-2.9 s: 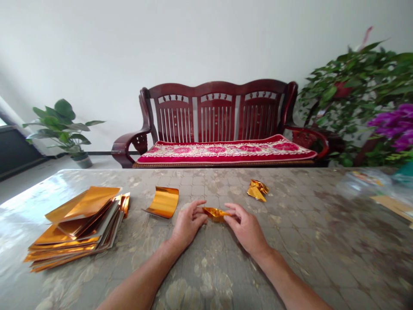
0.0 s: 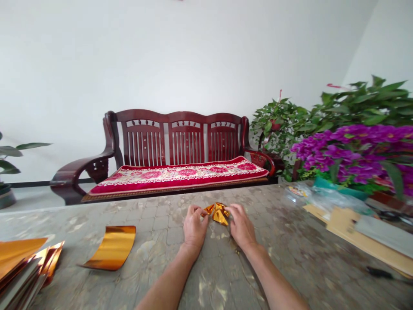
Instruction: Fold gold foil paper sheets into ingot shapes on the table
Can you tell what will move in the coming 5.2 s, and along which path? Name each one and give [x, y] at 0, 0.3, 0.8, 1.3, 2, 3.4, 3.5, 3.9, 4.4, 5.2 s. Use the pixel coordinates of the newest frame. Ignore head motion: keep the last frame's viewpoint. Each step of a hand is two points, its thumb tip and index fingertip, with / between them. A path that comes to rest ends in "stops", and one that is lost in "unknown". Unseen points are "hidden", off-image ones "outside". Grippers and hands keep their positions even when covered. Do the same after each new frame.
gold foil ingot: [221, 208] [221, 207] [224, 205] [223, 203] [207, 206] stops
left hand: [204, 215]/[206, 216] [204, 214]/[206, 214] [202, 215]/[204, 215] [201, 214]/[203, 214] [201, 216]/[203, 217] [204, 216]/[200, 205] [204, 216]/[200, 206] [188, 211]/[186, 205] [183, 243]/[186, 230] [113, 250]/[105, 238]
right hand: [236, 222]/[225, 209] [234, 216]/[225, 211] [238, 214]/[229, 210] [233, 211]/[225, 210] [218, 214]/[215, 213] [220, 214]/[217, 214] [221, 213]/[219, 214] [227, 211]/[224, 212] [239, 211]/[232, 212] [178, 236]/[173, 238]

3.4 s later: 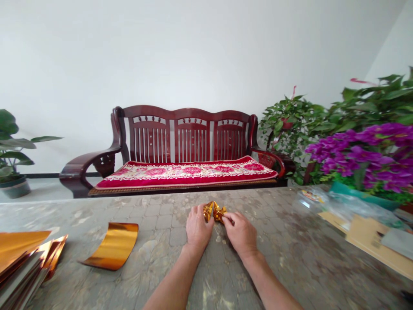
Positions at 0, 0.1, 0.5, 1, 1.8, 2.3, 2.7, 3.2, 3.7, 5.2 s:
gold foil sheet with white back: [113, 246] [113, 246] [113, 246] [113, 246] [113, 246] [119, 239] [121, 237] [122, 236] [125, 233] [101, 237]
left hand: [209, 217]/[206, 205] [209, 217]/[206, 206] [193, 211]/[191, 204] [187, 245]/[190, 231] [115, 248]/[107, 235] [122, 256]/[111, 234] [107, 250]/[110, 237] [116, 254]/[120, 242] [116, 254]/[123, 248] [88, 268]/[105, 253]
right hand: [227, 216]/[224, 216] [228, 216]/[225, 216] [235, 214]/[231, 214] [247, 215]/[240, 214] [182, 237]/[177, 238] [165, 231]/[161, 224] [141, 254]/[137, 242] [146, 246]/[139, 241] [168, 239]/[160, 233] [181, 250]/[174, 252]

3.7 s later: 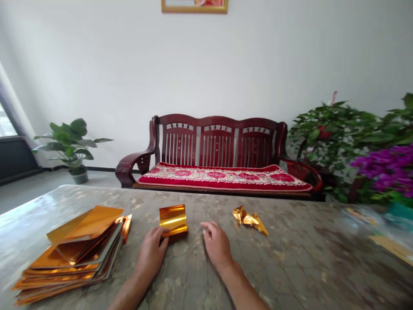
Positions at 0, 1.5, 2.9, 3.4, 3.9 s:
gold foil sheet with white back: [174, 220] [158, 220] stops
gold foil sheet with white back: hidden [204, 233] [212, 247] stops
left hand: [167, 236]/[171, 232] [150, 242]/[159, 234] [204, 256]/[202, 266] [201, 259]/[196, 268] [200, 256]/[195, 271]
right hand: [208, 232]/[200, 226] [220, 243]/[214, 244] [229, 257]/[228, 265] stops

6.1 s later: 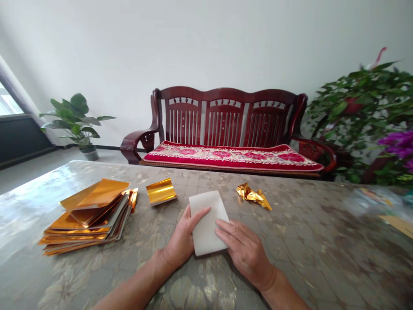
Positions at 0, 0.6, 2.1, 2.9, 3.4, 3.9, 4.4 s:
gold foil sheet with white back: [210, 222] [216, 223] [212, 217] stops
left hand: [206, 229]/[211, 209] [209, 239]/[209, 243] [202, 231]/[201, 235] [204, 230]/[204, 233] [204, 231]/[204, 234] [196, 235]/[201, 224] [196, 231]/[203, 231]
right hand: [230, 238]/[215, 232] [227, 243]/[220, 235] [226, 229]/[226, 237] [218, 238]/[216, 238] [219, 237]/[216, 240] [226, 230]/[224, 235] [230, 223]/[229, 229]

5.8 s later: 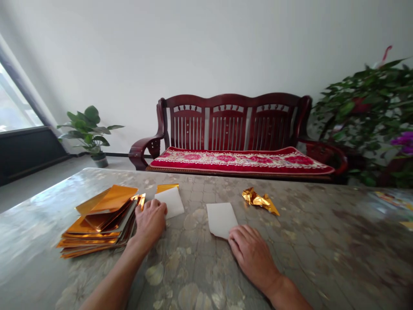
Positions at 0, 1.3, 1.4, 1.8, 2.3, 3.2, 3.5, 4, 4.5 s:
gold foil sheet with white back: [222, 220] [227, 226] [226, 227] [227, 228] [228, 229] [230, 233] [227, 228] stops
left hand: [159, 213]/[165, 213] [218, 237]/[216, 244] [216, 237]/[214, 244] [218, 240]/[211, 243] [215, 239]/[212, 243] [216, 242]/[211, 248] [215, 238]/[211, 244] stops
right hand: [232, 237]/[231, 242] [236, 239]/[237, 244] [236, 240]/[237, 245] [237, 239]/[240, 250] [241, 242]/[242, 248] [245, 248]/[247, 253] [244, 240]/[244, 245] [239, 235]/[242, 241] [241, 239]/[243, 245]

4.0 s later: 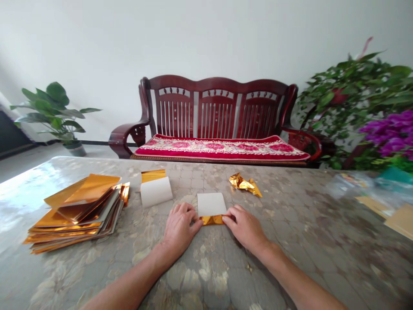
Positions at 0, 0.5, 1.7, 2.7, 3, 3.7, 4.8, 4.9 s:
right hand: [226, 216]/[228, 221] [227, 220]/[229, 225] [227, 220]/[231, 226] [233, 225]/[232, 231] [230, 222]/[231, 227] [232, 224]/[229, 225] [229, 221]/[230, 228] [229, 222]/[231, 229]

